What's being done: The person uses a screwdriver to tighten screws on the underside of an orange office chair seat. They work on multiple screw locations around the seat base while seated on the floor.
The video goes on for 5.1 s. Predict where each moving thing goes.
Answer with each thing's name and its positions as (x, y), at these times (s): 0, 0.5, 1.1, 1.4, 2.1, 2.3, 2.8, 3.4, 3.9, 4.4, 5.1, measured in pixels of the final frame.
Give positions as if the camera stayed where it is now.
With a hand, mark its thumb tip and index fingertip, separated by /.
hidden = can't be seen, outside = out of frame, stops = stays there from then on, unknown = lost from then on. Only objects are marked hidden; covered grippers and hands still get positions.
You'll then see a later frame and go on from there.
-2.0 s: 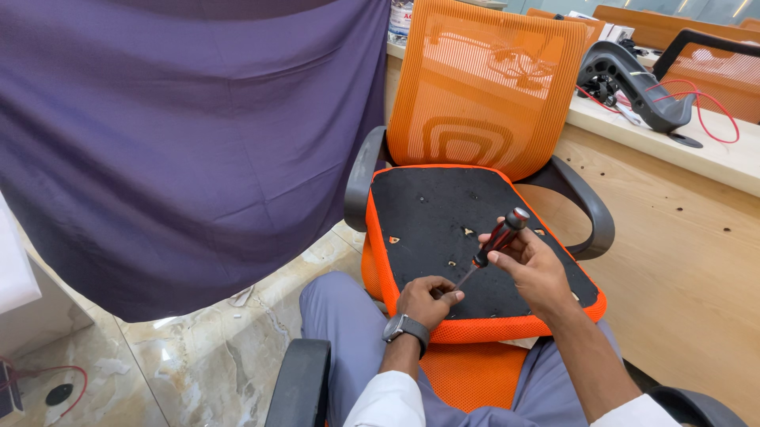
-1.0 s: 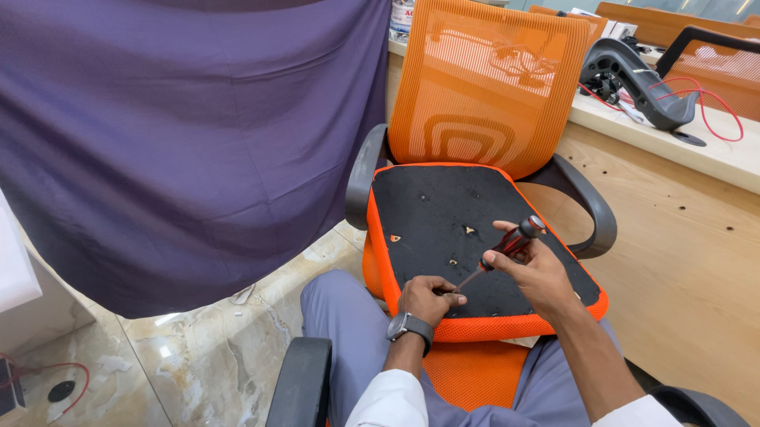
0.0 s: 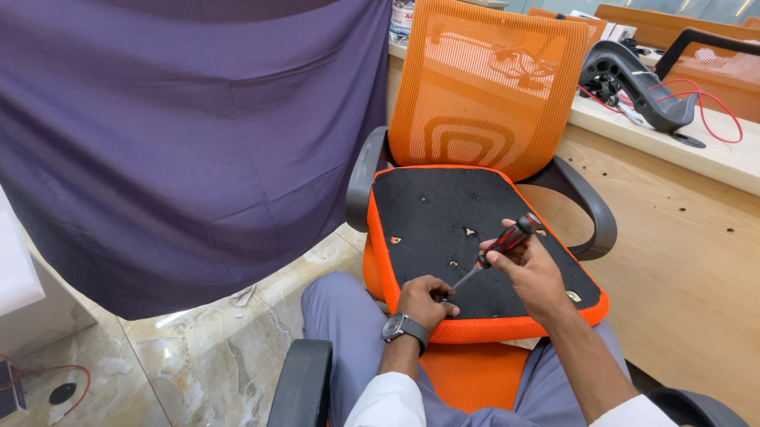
red and black screwdriver: (502, 244) (580, 250) (607, 256) (608, 245) (614, 247) (617, 248) (617, 253) (608, 256) (601, 248) (597, 240) (592, 236)
orange seat cushion with black underside: (473, 248) (470, 247) (474, 247) (473, 247) (463, 245) (466, 244) (465, 245) (464, 243) (463, 238) (466, 235) (467, 229)
left hand: (456, 306)/(451, 292) (472, 298)/(470, 300) (493, 342)/(494, 304) (479, 340)/(486, 305) (452, 325)/(460, 295) (453, 328)/(458, 296) (497, 350)/(490, 299) (486, 335)/(494, 304) (485, 330)/(492, 298) (495, 328)/(499, 302) (499, 321)/(504, 301)
right hand: (493, 251)/(504, 221) (563, 260)/(574, 264) (592, 261)/(603, 246) (575, 245)/(615, 240) (582, 255)/(613, 267) (584, 255)/(614, 265) (584, 257)/(612, 269) (583, 247)/(603, 259) (575, 242)/(596, 262) (573, 236)/(591, 253) (568, 235)/(586, 248)

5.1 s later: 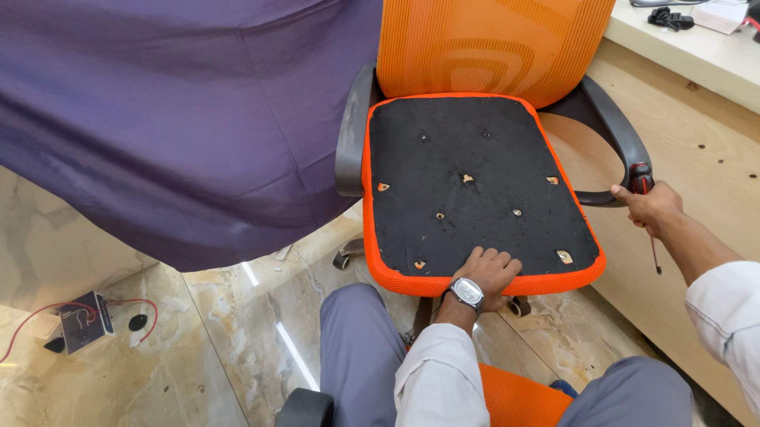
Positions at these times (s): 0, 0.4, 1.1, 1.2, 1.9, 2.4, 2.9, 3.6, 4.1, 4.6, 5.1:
red and black screwdriver: (644, 191) (634, 194) (614, 204) (608, 207) (638, 230) (627, 219) (527, 214) (511, 219) (506, 208) (517, 206) (560, 191)
orange seat cushion with black underside: (473, 190) (472, 198) (451, 192) (442, 192) (452, 207) stops
orange mesh-back office chair: (483, 66) (479, 77) (492, 63) (490, 66) (492, 77) (492, 74) stops
left hand: (503, 294)/(510, 274) (502, 298)/(506, 276) (488, 270)/(461, 256) (476, 262)/(452, 254) (349, 199)/(329, 204) (498, 234)/(495, 229) (508, 235)/(497, 226) (502, 235)/(486, 222) (500, 228)/(487, 221) (510, 218)/(496, 213) (526, 201)/(523, 199)
right hand: (612, 189)/(634, 206) (603, 191)/(624, 208) (587, 206)/(614, 207) (579, 211)/(606, 213) (599, 232)/(619, 232) (602, 224)/(638, 213) (513, 231)/(512, 229) (503, 242)/(506, 236) (501, 227)/(503, 226) (507, 226)/(509, 222) (538, 205)/(545, 203)

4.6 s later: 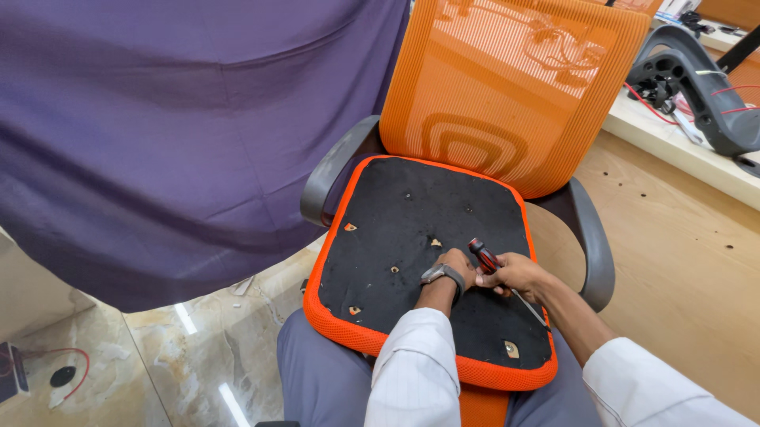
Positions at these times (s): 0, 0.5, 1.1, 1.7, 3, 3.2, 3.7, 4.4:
red and black screwdriver: (490, 263) (530, 252) (528, 257) (532, 254) (542, 230) (541, 231) (540, 232) (545, 238)
small black screw: hidden hidden hidden (489, 260) (477, 280) (474, 279) hidden hidden
left hand: (483, 275)/(470, 268) (499, 259)/(496, 256) (522, 260)/(509, 258) (494, 268)/(493, 255) (474, 284)/(479, 270) (473, 277)/(479, 269) (480, 287)/(484, 279) (474, 290)/(480, 272)
right hand: (480, 281)/(482, 277) (510, 264)/(517, 263) (516, 271)/(520, 269) (514, 267)/(526, 270) (534, 227)/(546, 214) (531, 229)/(544, 214) (529, 230)/(543, 214) (527, 236)/(543, 227)

